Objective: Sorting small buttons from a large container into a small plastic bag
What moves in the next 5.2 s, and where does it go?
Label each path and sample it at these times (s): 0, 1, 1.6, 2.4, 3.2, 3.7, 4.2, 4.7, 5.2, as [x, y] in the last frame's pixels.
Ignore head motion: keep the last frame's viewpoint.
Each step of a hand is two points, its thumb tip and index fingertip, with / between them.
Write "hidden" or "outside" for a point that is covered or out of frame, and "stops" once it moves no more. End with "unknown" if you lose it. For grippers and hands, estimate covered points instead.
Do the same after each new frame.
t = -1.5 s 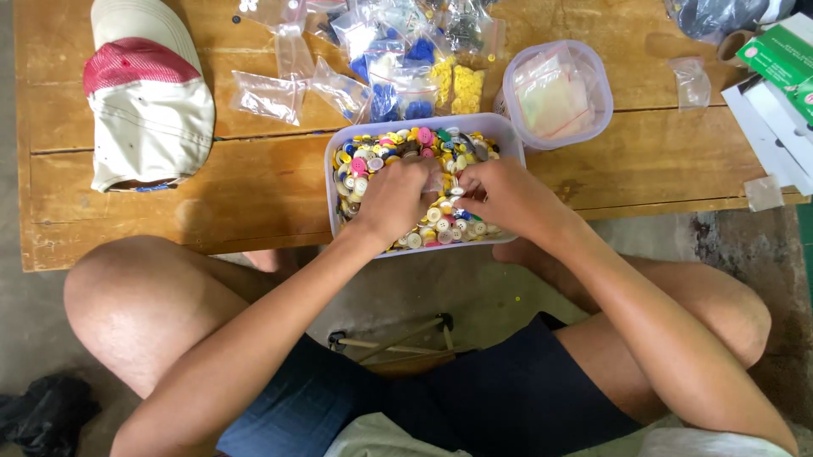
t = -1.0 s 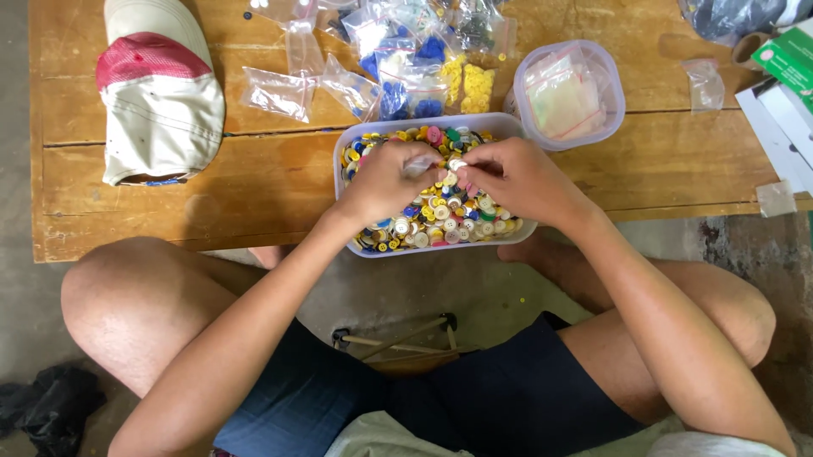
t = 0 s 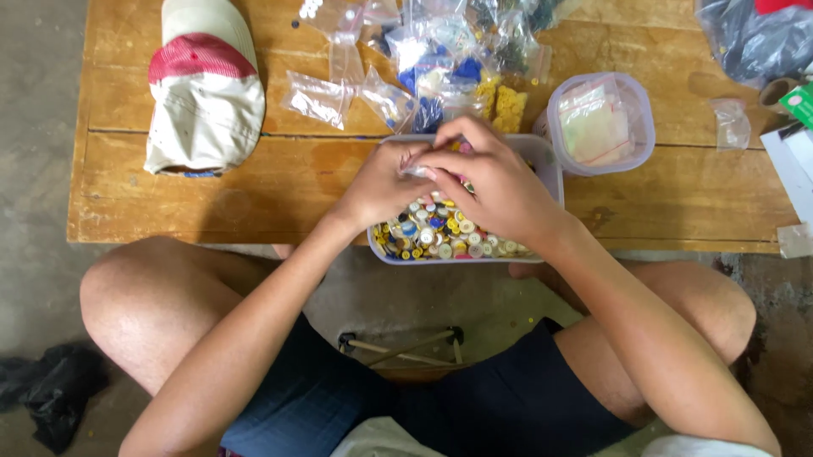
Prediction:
small zip bag of white buttons: [414, 169] [403, 117] [380, 102] [402, 131] [415, 145] [439, 128] [460, 153] [431, 166] [428, 207]
few white buttons: hidden hidden hidden [456, 179] [503, 154] [506, 163] [493, 160] hidden hidden
left hand: [441, 178]/[449, 168] [423, 134]/[411, 100] [398, 97]/[390, 96] [419, 143]/[416, 133] [434, 157]/[442, 141] [465, 142]/[471, 122] [471, 166]/[483, 148] [440, 183]/[447, 164] [445, 232]/[443, 195]
right hand: [433, 172]/[421, 165] [452, 104]/[451, 110] [396, 183]/[395, 182] [460, 162]/[442, 166] [462, 149]/[455, 146] [515, 120]/[471, 139] [494, 124]/[462, 135] [454, 192]/[452, 182] [467, 182]/[460, 173]

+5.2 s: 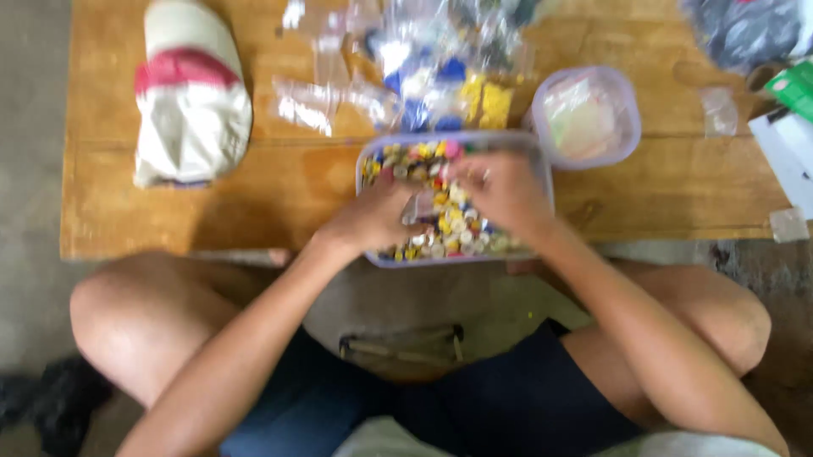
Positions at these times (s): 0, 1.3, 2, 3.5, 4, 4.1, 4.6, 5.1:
small zip bag of white buttons: [418, 208] [405, 182] [393, 138] [408, 133] [395, 141] [396, 139] [428, 152] [416, 144]
few white buttons: hidden hidden [478, 171] [449, 131] [461, 133] [469, 135] [440, 154] [500, 138]
left hand: [436, 232]/[432, 196] [425, 195]/[430, 184] [420, 146]/[426, 151] [440, 142]/[442, 132] [433, 155]/[429, 153] [432, 149]/[426, 148] [458, 163]/[451, 161] [459, 152]/[430, 147]
right hand: [454, 181]/[448, 173] [441, 185]/[437, 183] [468, 140]/[453, 163] [462, 137]/[448, 133] [414, 137]/[399, 126] [422, 136]/[406, 121] [458, 152]/[437, 156] [482, 110]/[458, 122]

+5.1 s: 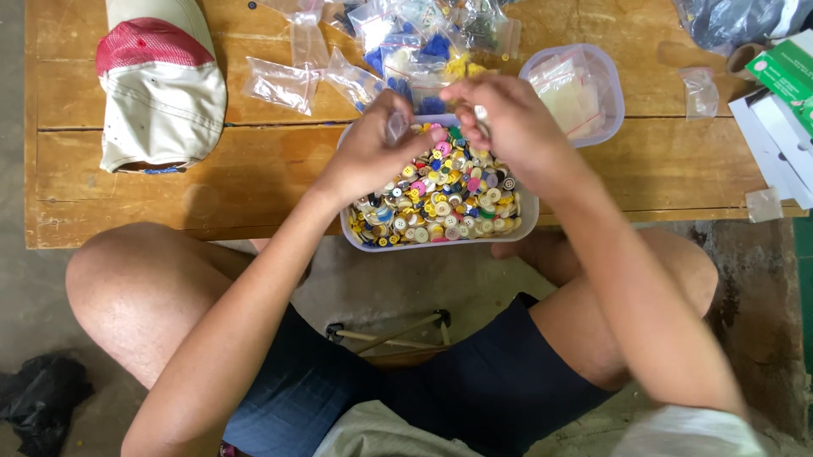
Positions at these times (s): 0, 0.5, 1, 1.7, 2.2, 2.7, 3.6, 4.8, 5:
small zip bag of white buttons: [396, 126] [405, 148] [411, 145] [402, 145] [414, 148] [401, 150] [382, 132] [386, 120] [381, 119]
few white buttons: [481, 119] [443, 134] [426, 139] [416, 134] hidden hidden hidden hidden hidden
left hand: [441, 134]/[411, 130] [434, 168]/[421, 146] [427, 173]/[415, 141] [420, 158]/[416, 142] [427, 167]/[424, 139] [423, 163]/[416, 128] [373, 77]/[386, 79] [387, 71]/[398, 74] [373, 63]/[391, 79]
right hand: [463, 90]/[440, 102] [454, 140]/[424, 121] [440, 136]/[418, 109] [415, 148]/[414, 116] [421, 128]/[415, 126] [418, 142]/[413, 138] [401, 198]/[401, 183] [364, 234]/[372, 182] [365, 224]/[370, 190]

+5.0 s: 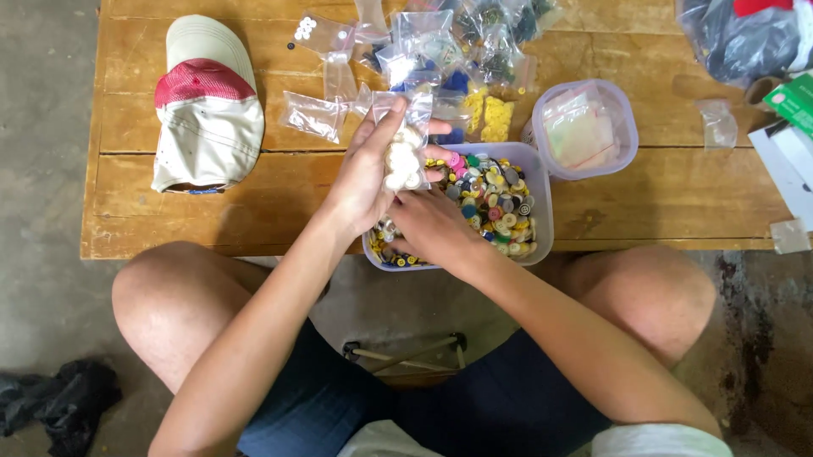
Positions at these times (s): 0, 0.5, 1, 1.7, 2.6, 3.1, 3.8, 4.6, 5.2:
small zip bag of white buttons: [404, 150] [402, 163] [406, 139] [409, 157] [420, 161] [428, 151] [414, 150] [420, 166] [428, 165]
large white button: hidden hidden [485, 159] [466, 153] [479, 154] [468, 155] [454, 151] [461, 148] [446, 154]
left hand: [399, 102]/[414, 114] [404, 113]/[431, 122] [420, 129]/[424, 124] [403, 128]/[432, 116] [436, 146]/[440, 141] [466, 159]/[455, 129] [451, 155]/[441, 129] [448, 178]/[450, 151] [454, 185]/[450, 144]
right hand: [385, 244]/[391, 213] [469, 203]/[459, 186] [464, 168]/[454, 156] [463, 163]/[456, 153] [479, 163]/[462, 157] [469, 164]/[453, 145] [466, 158]/[451, 144] [473, 155]/[468, 145] [460, 151]/[448, 139]

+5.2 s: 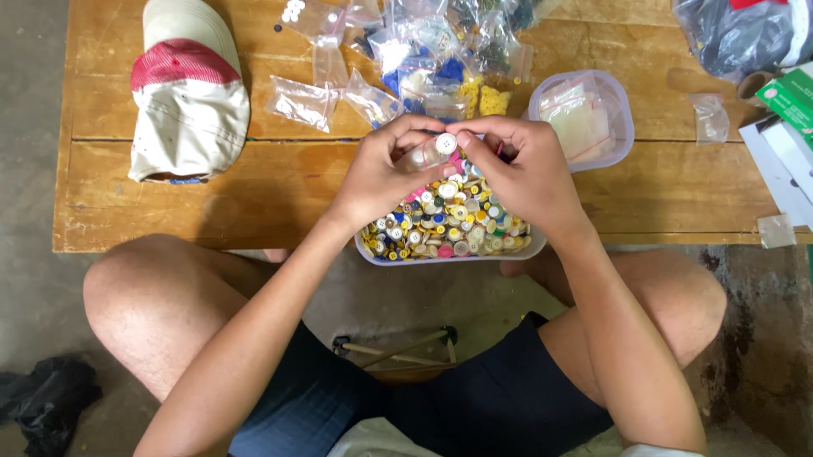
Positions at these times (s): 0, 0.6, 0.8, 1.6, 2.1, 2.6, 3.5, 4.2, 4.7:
small zip bag of white buttons: [426, 155] [413, 148] [410, 143] [412, 159] [422, 163] [432, 171] [426, 155] [418, 162] [412, 162]
left hand: [453, 176]/[449, 133] [439, 158]/[433, 128] [433, 136]/[435, 121] [436, 139]/[444, 139] [442, 171]/[448, 157] [452, 185]/[457, 177] [434, 153]/[438, 164] [425, 167]/[434, 159] [434, 177]/[430, 154]
right hand: [460, 141]/[447, 128] [461, 143]/[448, 143] [469, 181]/[461, 182] [443, 151]/[435, 123] [443, 184]/[438, 173] [455, 187]/[460, 180] [468, 192]/[464, 193] [452, 184]/[438, 173] [450, 185]/[447, 178]

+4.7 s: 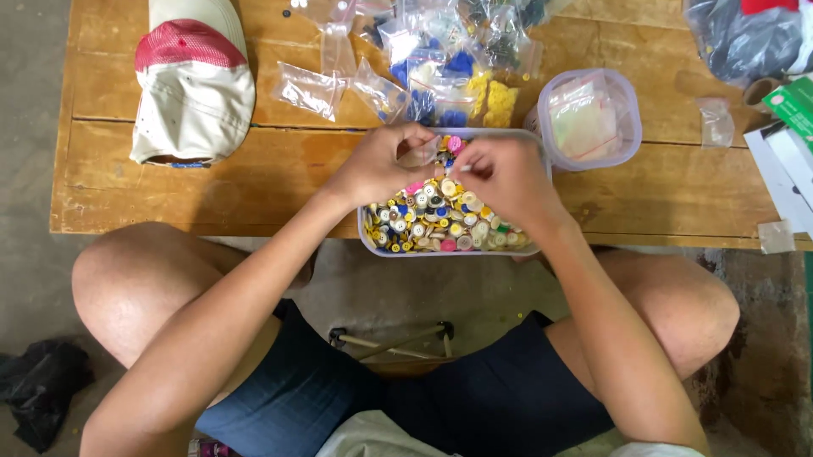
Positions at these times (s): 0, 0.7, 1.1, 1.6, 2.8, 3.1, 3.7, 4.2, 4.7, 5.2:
small zip bag of white buttons: [418, 154] [430, 156] [448, 143] [445, 134] [475, 109] [475, 109] [475, 109] [475, 109] [475, 109] hidden
empty clear zip bag: [309, 90] [309, 90] [309, 90] [309, 90] [309, 90] [309, 90] [309, 90] [309, 90] [378, 101] [433, 166]
clear zip bag with red strip: hidden hidden hidden hidden hidden [568, 134] [455, 100] [550, 73] hidden hidden
left hand: [440, 169]/[437, 145] [447, 177]/[445, 142] [461, 164]/[454, 124] [442, 121]/[450, 109] [419, 203]/[436, 171] [442, 198]/[447, 156] [450, 127]/[450, 123] [383, 103]/[395, 105] [371, 111]/[386, 108] [444, 135]/[438, 143]
right hand: [456, 178]/[453, 171] [455, 155]/[439, 127] [458, 148]/[449, 118] [466, 125]/[458, 111] [532, 139]/[548, 142] [552, 140]/[560, 139] [471, 123]/[475, 106] [585, 77]/[583, 71] [532, 103]/[533, 100] [464, 142]/[454, 121]

